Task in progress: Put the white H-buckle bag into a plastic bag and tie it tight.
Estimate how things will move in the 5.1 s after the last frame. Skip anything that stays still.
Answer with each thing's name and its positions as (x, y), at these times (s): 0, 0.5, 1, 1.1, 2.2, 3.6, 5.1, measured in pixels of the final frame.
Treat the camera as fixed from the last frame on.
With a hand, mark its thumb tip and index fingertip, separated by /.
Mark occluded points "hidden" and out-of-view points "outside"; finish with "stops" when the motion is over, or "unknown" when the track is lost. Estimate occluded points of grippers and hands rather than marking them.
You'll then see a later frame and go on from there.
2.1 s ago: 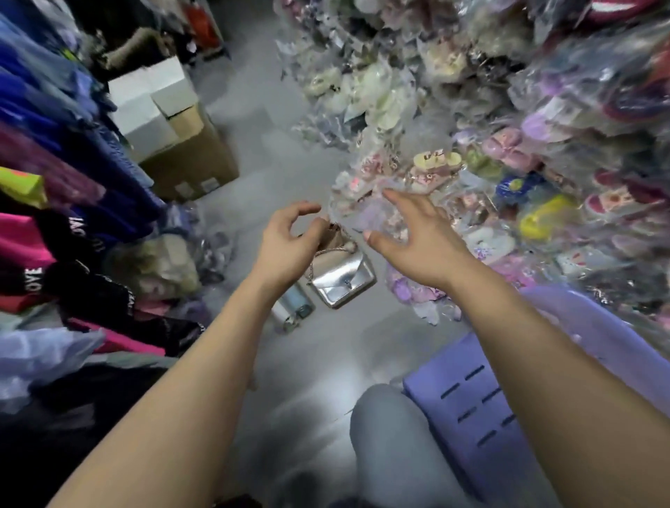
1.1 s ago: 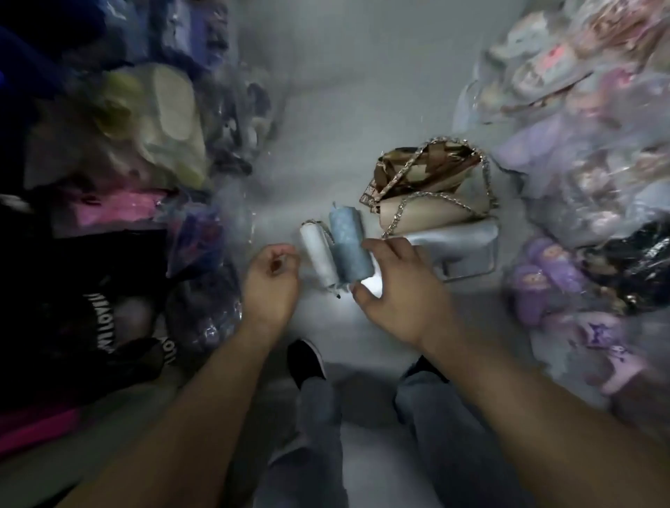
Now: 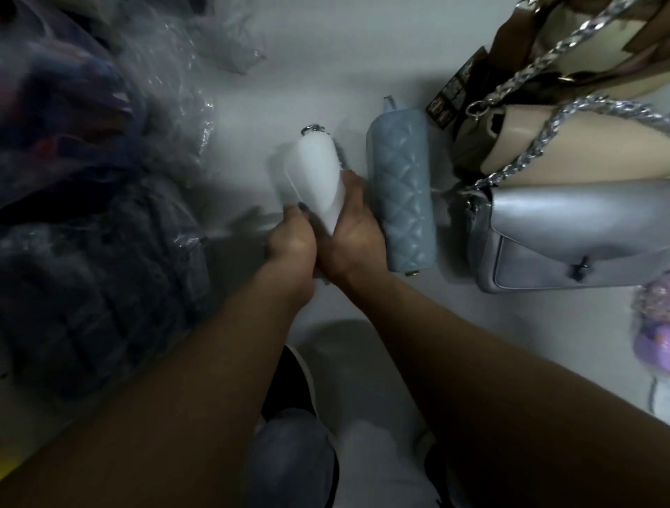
white H-buckle handbag: (317, 183) (425, 256) outside outside outside outside hidden
left hand: (291, 208)/(314, 222) (470, 122)/(385, 202) unknown
right hand: (301, 211)/(347, 170) (577, 297)/(546, 263) unknown

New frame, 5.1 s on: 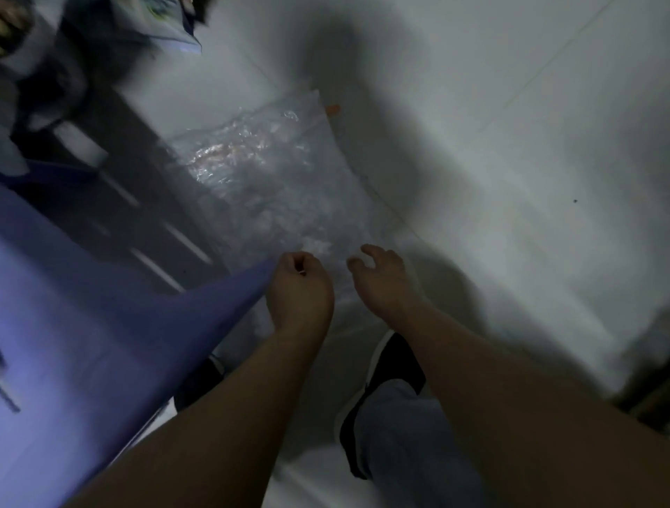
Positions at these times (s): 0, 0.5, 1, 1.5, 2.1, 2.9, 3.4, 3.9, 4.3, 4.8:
clear plastic bag: (288, 204) (281, 206) (301, 211) (268, 214) hidden hidden hidden outside hidden hidden
left hand: (305, 255)/(316, 267) (301, 252)/(311, 260) (291, 256)/(289, 254) (317, 198)/(269, 218) unknown
right hand: (351, 254)/(362, 244) (335, 257)/(353, 249) (368, 241)/(360, 247) (373, 257)/(299, 270) unknown

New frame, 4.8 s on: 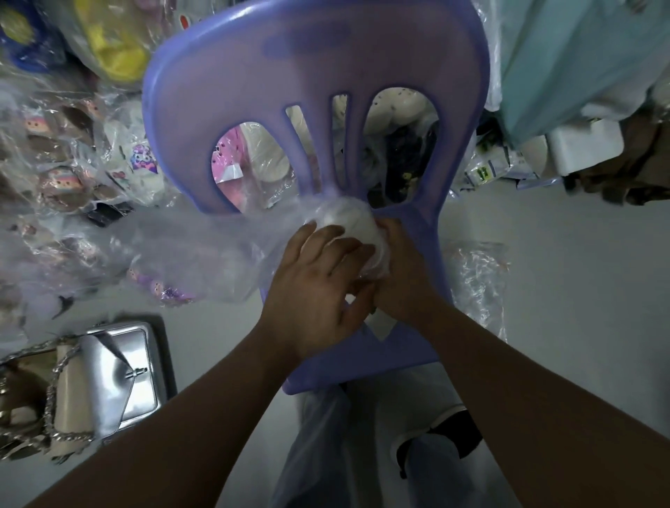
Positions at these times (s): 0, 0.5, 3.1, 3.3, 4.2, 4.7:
white H-buckle handbag: (359, 257) (384, 223) hidden (341, 241) (348, 198) (354, 204)
clear plastic bag: (246, 246) (321, 161) hidden (345, 234) (353, 202) (358, 193)
left hand: (367, 281)/(362, 252) (291, 256)/(293, 221) unknown
right hand: (348, 275)/(365, 225) (357, 235)/(427, 217) unknown

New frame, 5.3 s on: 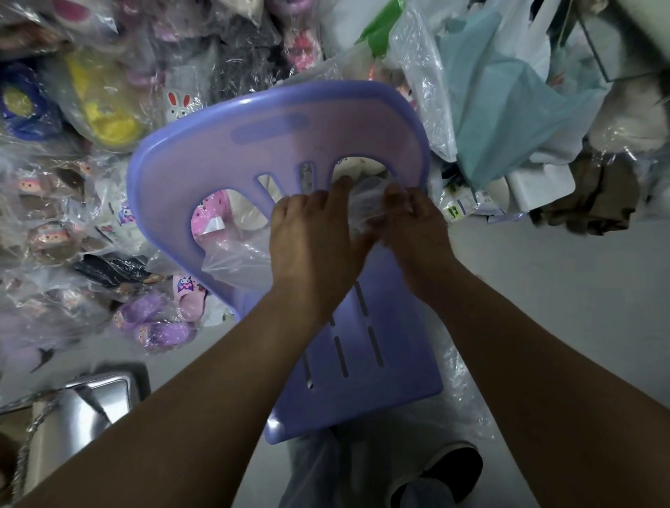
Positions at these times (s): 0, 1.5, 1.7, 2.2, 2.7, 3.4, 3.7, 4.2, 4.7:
white H-buckle handbag: hidden (354, 263) (340, 268) (334, 265) (331, 271) (333, 272) (335, 271) (339, 272) (341, 278)
clear plastic bag: (277, 246) (354, 258) (347, 259) (338, 259) (335, 263) (336, 266) (341, 265) (349, 265) (350, 272)
left hand: (373, 221)/(344, 182) (403, 232)/(371, 200) (383, 235)/(367, 234) (380, 226)/(373, 230) (375, 230)/(368, 227) (379, 231)/(372, 229) (383, 227)/(379, 226) (389, 231)/(376, 231) (376, 232)/(375, 237)
right hand: (385, 185)/(380, 205) (398, 227)/(396, 231) (401, 221)/(399, 227) (401, 226)/(395, 231) (395, 233)/(394, 235) (397, 231)/(397, 231) (405, 235)/(403, 233) (417, 234)/(416, 236) (401, 238)/(403, 245)

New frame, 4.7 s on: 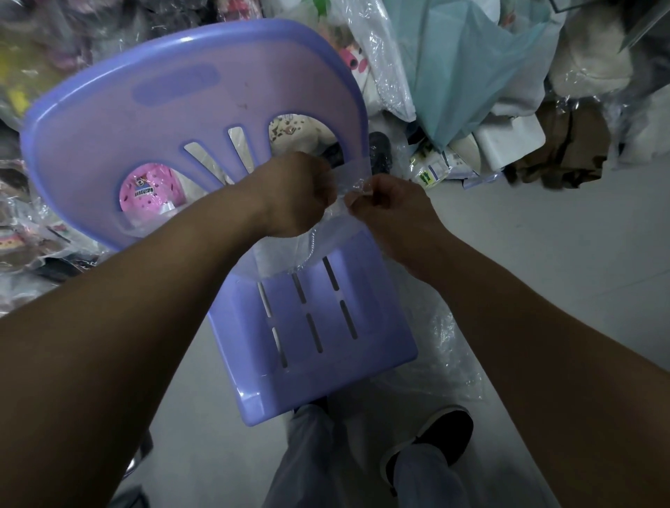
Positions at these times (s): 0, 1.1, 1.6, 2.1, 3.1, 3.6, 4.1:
white H-buckle handbag: (287, 246) (286, 241) (273, 235) (265, 224) (268, 227) (272, 225) (273, 225)
clear plastic bag: (296, 239) (288, 230) (275, 224) (269, 216) (271, 215) stops
left hand: (320, 193)/(320, 200) (318, 185)/(308, 193) (282, 188)/(283, 182) (281, 187)/(271, 176) (280, 185)/(278, 177) (280, 184)/(282, 177) (272, 182)/(280, 179)
right hand: (346, 197)/(346, 203) (326, 199)/(326, 158) (301, 178)/(300, 173) (297, 181)/(297, 178) (289, 181)/(291, 180) (292, 178)/(295, 178) (297, 177)/(294, 181)

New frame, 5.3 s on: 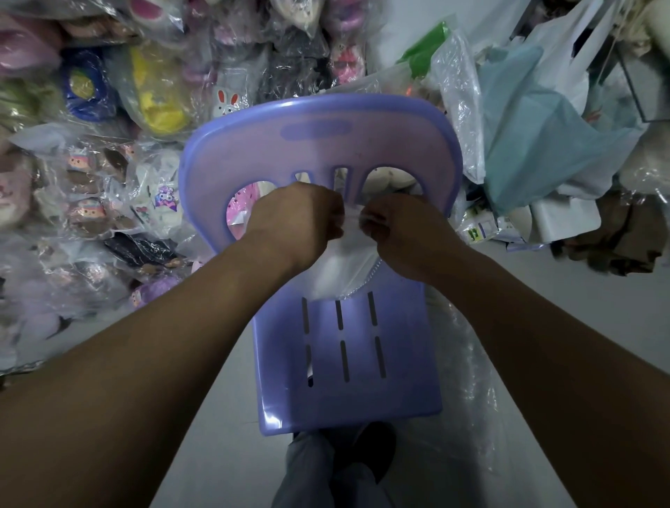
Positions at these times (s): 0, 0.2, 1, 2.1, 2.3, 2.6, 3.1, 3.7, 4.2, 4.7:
white H-buckle handbag: (342, 262) (339, 264) (324, 265) (321, 264) (319, 263) (318, 265) (324, 262) (336, 322) (343, 331) (351, 340)
clear plastic bag: (343, 249) (339, 251) (323, 254) (320, 253) (318, 252) (317, 255) (327, 251) (338, 300) (339, 314) (352, 321)
left hand: (335, 226)/(337, 223) (319, 227)/(333, 226) (308, 224)/(303, 222) (277, 221)/(278, 242) (277, 216)/(280, 232) (294, 222)/(288, 226) (275, 220)/(269, 221) (311, 233)/(314, 269) (334, 275)/(327, 288) (366, 313)/(356, 301)
right hand: (370, 228)/(365, 232) (349, 230)/(353, 225) (333, 231)/(330, 230) (334, 219)/(346, 234) (320, 225)/(325, 221) (309, 227)/(316, 224) (380, 238)/(388, 219) (385, 248)/(381, 255) (377, 270)/(382, 269) (386, 282)/(392, 286)

